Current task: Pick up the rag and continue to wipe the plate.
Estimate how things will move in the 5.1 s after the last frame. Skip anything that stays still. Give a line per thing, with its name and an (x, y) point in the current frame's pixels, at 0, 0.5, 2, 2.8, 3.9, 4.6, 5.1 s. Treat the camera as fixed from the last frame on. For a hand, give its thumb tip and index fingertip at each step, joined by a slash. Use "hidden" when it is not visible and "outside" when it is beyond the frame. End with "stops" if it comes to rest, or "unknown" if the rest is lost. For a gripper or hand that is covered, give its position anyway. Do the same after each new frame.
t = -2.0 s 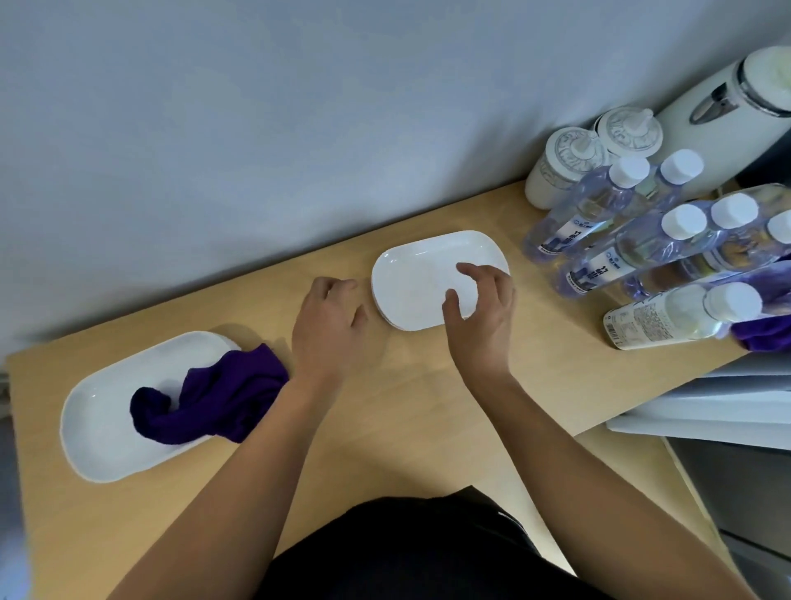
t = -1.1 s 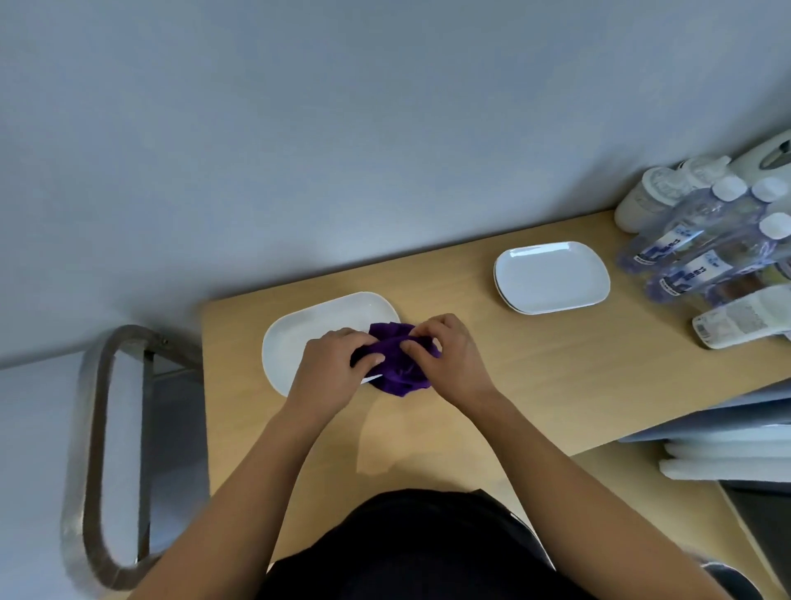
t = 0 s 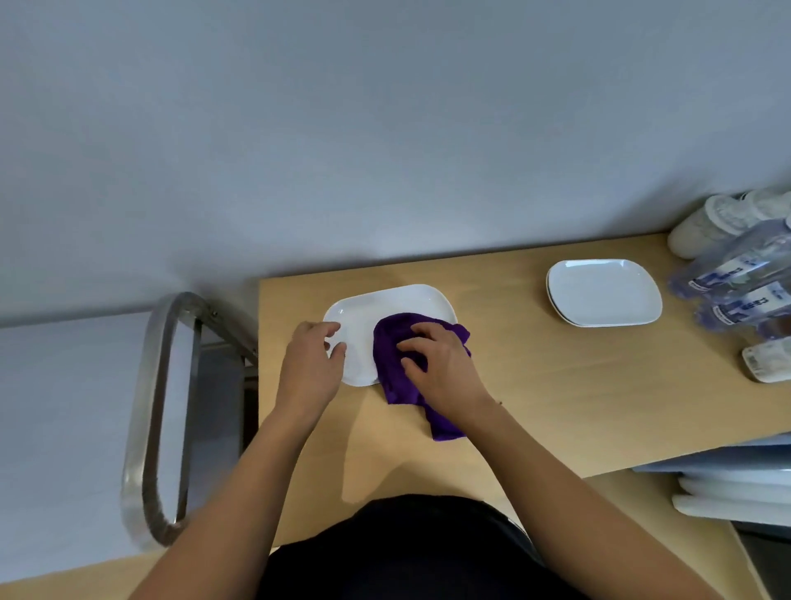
purple rag: (408, 361) (406, 357) (395, 333) (394, 362) (440, 404) (454, 407) (474, 410)
white oblong plate: (381, 329) (378, 330) (391, 318) (390, 341) (391, 351) stops
left hand: (338, 342)/(337, 323) (322, 339)/(325, 324) (322, 328)/(326, 318) (313, 335)/(320, 332) (318, 347)/(322, 344) (382, 351)/(378, 334) (448, 376)/(445, 364)
right hand: (407, 359)/(400, 344) (387, 351)/(392, 324) (350, 340)/(338, 316) (346, 369)/(337, 352) (470, 399)/(452, 385) (469, 383)/(479, 371) (494, 384)/(497, 378)

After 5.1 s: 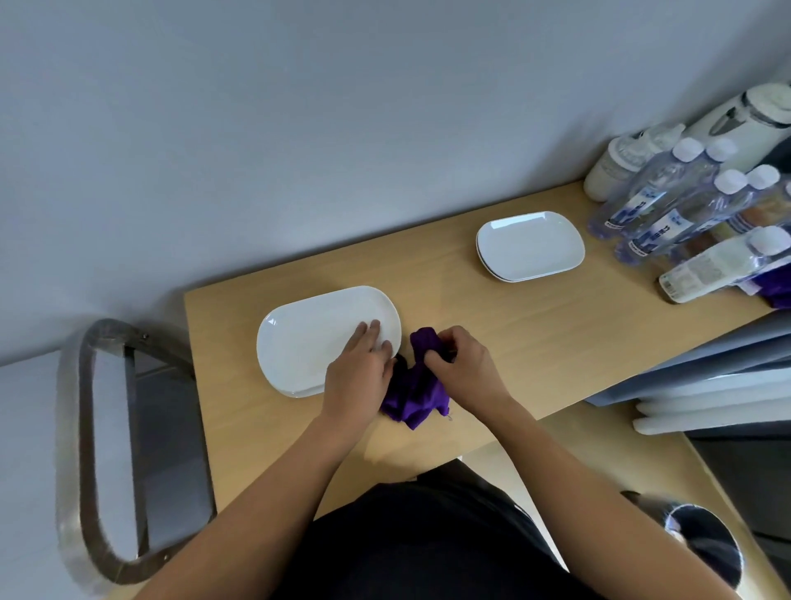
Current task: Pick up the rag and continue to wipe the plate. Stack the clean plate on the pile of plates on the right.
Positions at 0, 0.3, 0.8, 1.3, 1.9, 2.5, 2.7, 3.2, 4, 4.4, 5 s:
purple rag: (417, 381) (415, 363) (415, 365) (412, 359) (339, 271) (371, 336) (370, 334) (358, 314) (347, 357) (375, 376) (375, 378)
white oblong plate: (329, 339) (329, 339) (329, 340) (343, 330) (313, 320) (271, 305) (278, 302) (290, 312) (293, 295) (345, 291) (481, 266)
left hand: (388, 354)/(386, 342) (377, 358)/(384, 356) (389, 357)/(381, 337) (393, 324)/(392, 316) (294, 272)/(321, 260) (239, 265)/(252, 245) (242, 262)/(261, 244) (253, 269)/(274, 251) (271, 278)/(293, 273) (337, 290)/(352, 283) (518, 302)/(517, 274)
right hand: (431, 352)/(434, 346) (435, 333)/(435, 326) (435, 342)/(435, 335) (430, 327)/(432, 314) (347, 275)/(328, 235) (313, 383)/(295, 374) (316, 378)/(299, 365) (352, 291)/(336, 271) (311, 362)/(316, 335) (363, 359)/(362, 339) (539, 257)/(540, 233)

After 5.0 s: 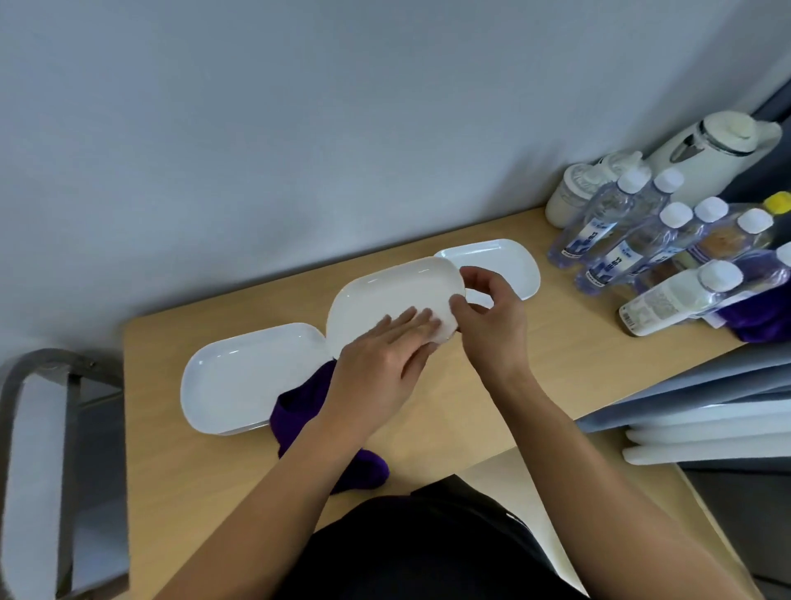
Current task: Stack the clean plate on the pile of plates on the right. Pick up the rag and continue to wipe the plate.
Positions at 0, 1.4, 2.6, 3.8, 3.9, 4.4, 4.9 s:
purple rag: (309, 418) (309, 418) (309, 418) (316, 437) (326, 429) (290, 415) (296, 394)
white oblong plate: (395, 307) (487, 271) stops
left hand: (432, 345)/(434, 315) (439, 286)/(439, 273) (404, 302)/(394, 285) (284, 380)/(293, 380) (297, 373)/(307, 370) (227, 360)/(235, 347) (178, 388)/(186, 370)
right hand: (459, 297)/(461, 272) (541, 269)/(532, 249) (454, 298)/(443, 275) (308, 381)/(305, 393) (322, 367)/(319, 379) (259, 382)/(245, 379) (270, 401)/(267, 384)

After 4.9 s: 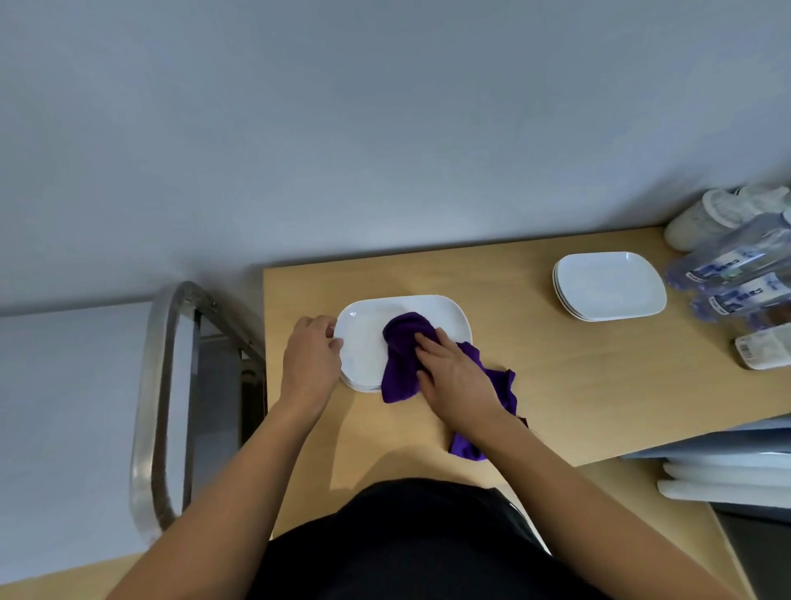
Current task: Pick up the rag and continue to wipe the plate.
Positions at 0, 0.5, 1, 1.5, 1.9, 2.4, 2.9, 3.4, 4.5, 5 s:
purple rag: (426, 365) (429, 350) (437, 334) (448, 345) (429, 354) (464, 364) (458, 343) (435, 354) (481, 366) (483, 365)
white oblong plate: (389, 341) (398, 322) (391, 332) (388, 344) (403, 330) (395, 343) (391, 340) (403, 329) (397, 337) (396, 344)
left hand: (333, 339)/(338, 323) (329, 331)/(330, 315) (325, 335)/(331, 316) (330, 334)/(336, 318) (329, 331)/(335, 318) (328, 335)/(330, 315) (330, 336)/(331, 317) (330, 335)/(331, 314) (446, 371)/(436, 342) (438, 373)/(435, 351)
right hand: (421, 366)/(412, 350) (379, 357)/(355, 323) (443, 336)/(438, 310) (417, 337)/(403, 330) (368, 352)/(352, 349) (432, 374)/(420, 370) (420, 341)/(410, 303) (385, 367)/(356, 364) (509, 357)/(495, 335) (509, 359)/(495, 340)

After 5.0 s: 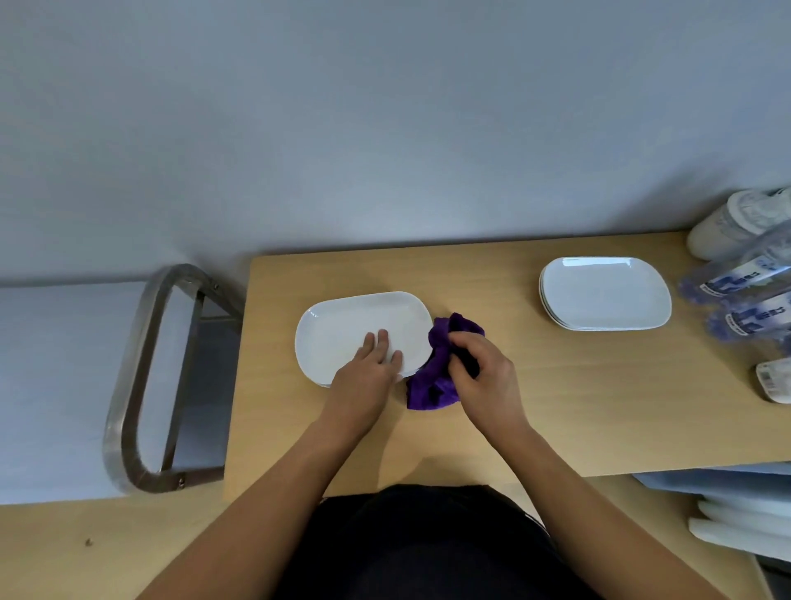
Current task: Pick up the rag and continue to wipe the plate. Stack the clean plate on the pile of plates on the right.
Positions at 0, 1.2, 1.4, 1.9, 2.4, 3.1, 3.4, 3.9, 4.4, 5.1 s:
purple rag: (441, 365) (430, 317) (419, 287) (418, 295) (427, 336) (432, 346) (431, 343) (426, 352) (435, 356) (446, 361)
white oblong plate: (363, 336) (414, 306) (409, 334) (391, 301) (400, 293) (386, 284) (376, 281) (384, 293) (418, 298) (547, 282)
left hand: (392, 367)/(395, 346) (406, 294)/(425, 277) (403, 293)/(433, 275) (383, 290)/(411, 276) (390, 283)/(415, 267) (372, 273)/(394, 276) (364, 264)/(387, 270) (369, 269)/(392, 270) (402, 305)/(415, 309) (508, 304)/(512, 283)
right hand: (455, 359)/(442, 339) (452, 296)/(445, 272) (428, 287)/(422, 249) (430, 280)/(427, 237) (438, 304)/(431, 275) (395, 369)/(393, 355) (394, 357)/(395, 332) (425, 342)/(422, 317) (452, 291)/(437, 286) (617, 295)/(612, 274)

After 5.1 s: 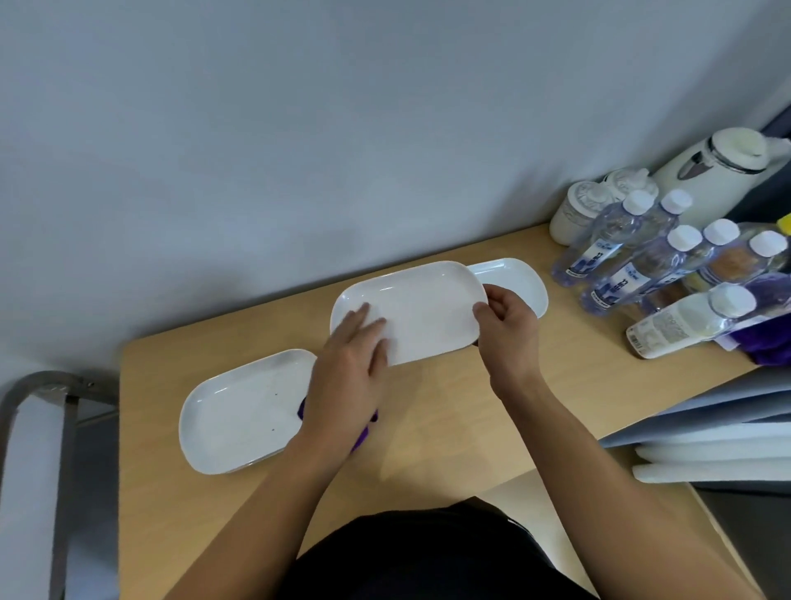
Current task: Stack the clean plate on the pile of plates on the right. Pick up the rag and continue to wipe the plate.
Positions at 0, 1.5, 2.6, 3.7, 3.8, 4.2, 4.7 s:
purple rag: (361, 433) (361, 433) (338, 399) (351, 410) (346, 408) (346, 412) (309, 417)
white oblong plate: (410, 313) (489, 293) stops
left hand: (381, 342)/(383, 318) (443, 313)/(434, 296) (301, 396)/(296, 370) (307, 368)/(324, 371) (298, 361)/(315, 368) (329, 393)/(331, 374) (278, 373)/(281, 371)
right hand: (481, 306)/(474, 287) (545, 295)/(542, 268) (356, 365)/(338, 347) (357, 414)/(348, 391) (357, 409)/(370, 397) (335, 366)/(341, 354) (329, 382)/(325, 369)

